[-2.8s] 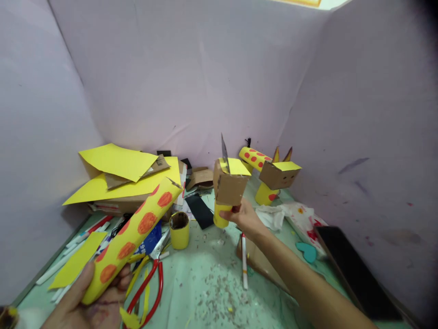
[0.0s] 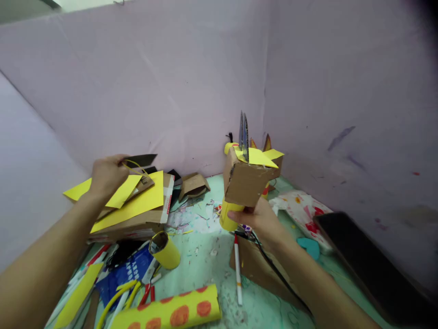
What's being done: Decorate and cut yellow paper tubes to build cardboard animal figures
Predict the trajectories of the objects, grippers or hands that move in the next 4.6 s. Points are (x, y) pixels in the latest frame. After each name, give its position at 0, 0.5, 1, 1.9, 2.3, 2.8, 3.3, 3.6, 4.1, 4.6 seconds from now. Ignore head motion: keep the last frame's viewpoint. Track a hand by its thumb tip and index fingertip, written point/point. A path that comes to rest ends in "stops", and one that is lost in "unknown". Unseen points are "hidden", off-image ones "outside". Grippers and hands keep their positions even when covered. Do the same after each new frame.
long yellow tube with orange spots: (168, 312) (168, 312) (168, 312) (162, 317) (162, 319) (147, 286) (130, 298) (135, 291) (117, 291) outside
cardboard animal head with blue-backed ears on a yellow tube: (247, 180) (234, 189) (235, 194) (218, 216) (226, 223) (220, 235) (225, 234) (224, 233) (219, 241) (219, 241)
black paper piece: (141, 161) (140, 171) (141, 176) (141, 176) (141, 176) (141, 176) hidden hidden hidden hidden
left hand: (135, 164)/(132, 157) (141, 168)/(137, 158) (199, 305)/(216, 259) outside/(202, 292) (183, 317)/(196, 311) (160, 288)/(170, 254) (164, 285)/(174, 274) (166, 286)/(180, 259) (139, 290)/(160, 265) outside/(157, 302)
right hand: (227, 214)/(231, 198) (221, 222)/(224, 207) (219, 231)/(219, 215) (223, 250)/(212, 230) (235, 259)/(222, 241) (226, 271)/(210, 249) (232, 274)/(215, 254) (244, 269)/(221, 239) (235, 241)/(236, 183) outside/(181, 252)

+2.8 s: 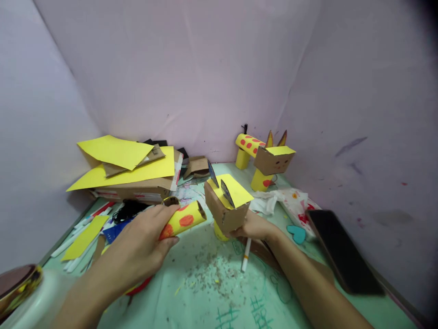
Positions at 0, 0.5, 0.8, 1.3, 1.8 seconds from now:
long yellow tube with orange spots: (164, 230) (154, 234) (157, 230) (144, 225) (143, 249)
left hand: (173, 235)/(183, 212) (180, 232)/(187, 226) (181, 233)/(193, 216) (158, 231)/(177, 216) (154, 253)/(182, 237)
right hand: (228, 235)/(216, 216) (231, 239)/(217, 222) (244, 235)/(226, 211) (247, 207)/(252, 163) (199, 290)/(207, 202)

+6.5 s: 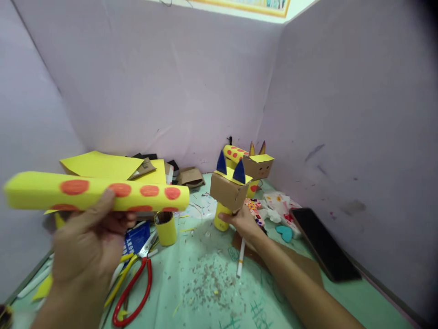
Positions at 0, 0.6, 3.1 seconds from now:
long yellow tube with orange spots: (99, 194) (161, 202) (151, 197)
cardboard animal head with blue-backed ears on a yellow tube: (229, 192) (228, 202) (220, 188)
left hand: (127, 189)/(123, 187) (170, 202)/(164, 199) (142, 197)/(144, 197)
right hand: (218, 213)/(220, 204) (211, 225)/(216, 218) (207, 212)/(211, 203)

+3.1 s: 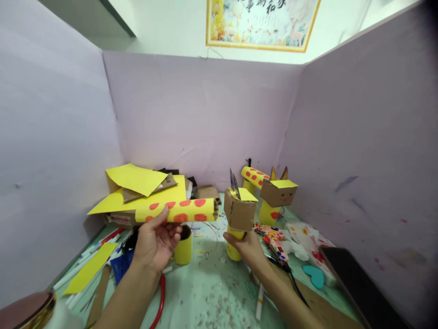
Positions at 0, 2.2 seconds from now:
long yellow tube with orange spots: (177, 211) (302, 253)
cardboard animal head with blue-backed ears on a yellow tube: (240, 210) (235, 203)
red-handled scissors: (160, 300) (134, 302)
left hand: (169, 210)/(171, 211) (135, 310)/(127, 300)
right hand: (225, 234)/(229, 225) (324, 244)/(314, 237)

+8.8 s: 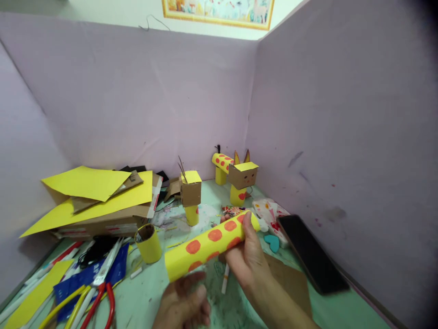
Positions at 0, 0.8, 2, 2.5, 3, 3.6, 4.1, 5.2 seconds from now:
long yellow tube with orange spots: (212, 244) (167, 253) hidden hidden (82, 223) (108, 236) (123, 238) (125, 239)
cardboard animal head with blue-backed ears on a yellow tube: (191, 190) (191, 190) (191, 190) (191, 190) (188, 191) (205, 213) hidden (199, 219)
left hand: (207, 284)/(199, 264) (122, 255)/(133, 246) unknown
right hand: (250, 210)/(236, 214) (208, 241)/(206, 224) (228, 219)/(231, 213) (198, 210)/(209, 189) (187, 200)/(185, 185) (201, 234)/(200, 230) unknown

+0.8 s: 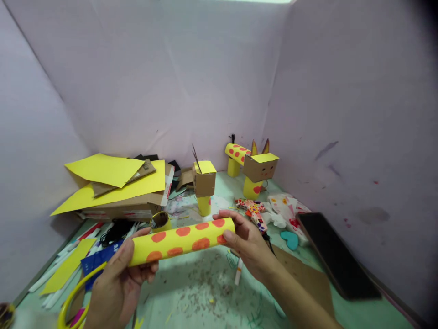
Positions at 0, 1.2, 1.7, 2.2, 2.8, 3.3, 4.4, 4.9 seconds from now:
long yellow tube with orange spots: (181, 241) hidden hidden (100, 207) (124, 221) (139, 223) (140, 225) (127, 224)
cardboard animal head with blue-backed ears on a yellow tube: (204, 180) (204, 180) (204, 180) (201, 180) (219, 204) hidden (213, 210) (214, 209)
right hand: (224, 233)/(220, 216) (243, 211)/(246, 206) (212, 201)/(222, 179) (200, 190)/(197, 175) (216, 226)/(214, 221) unknown

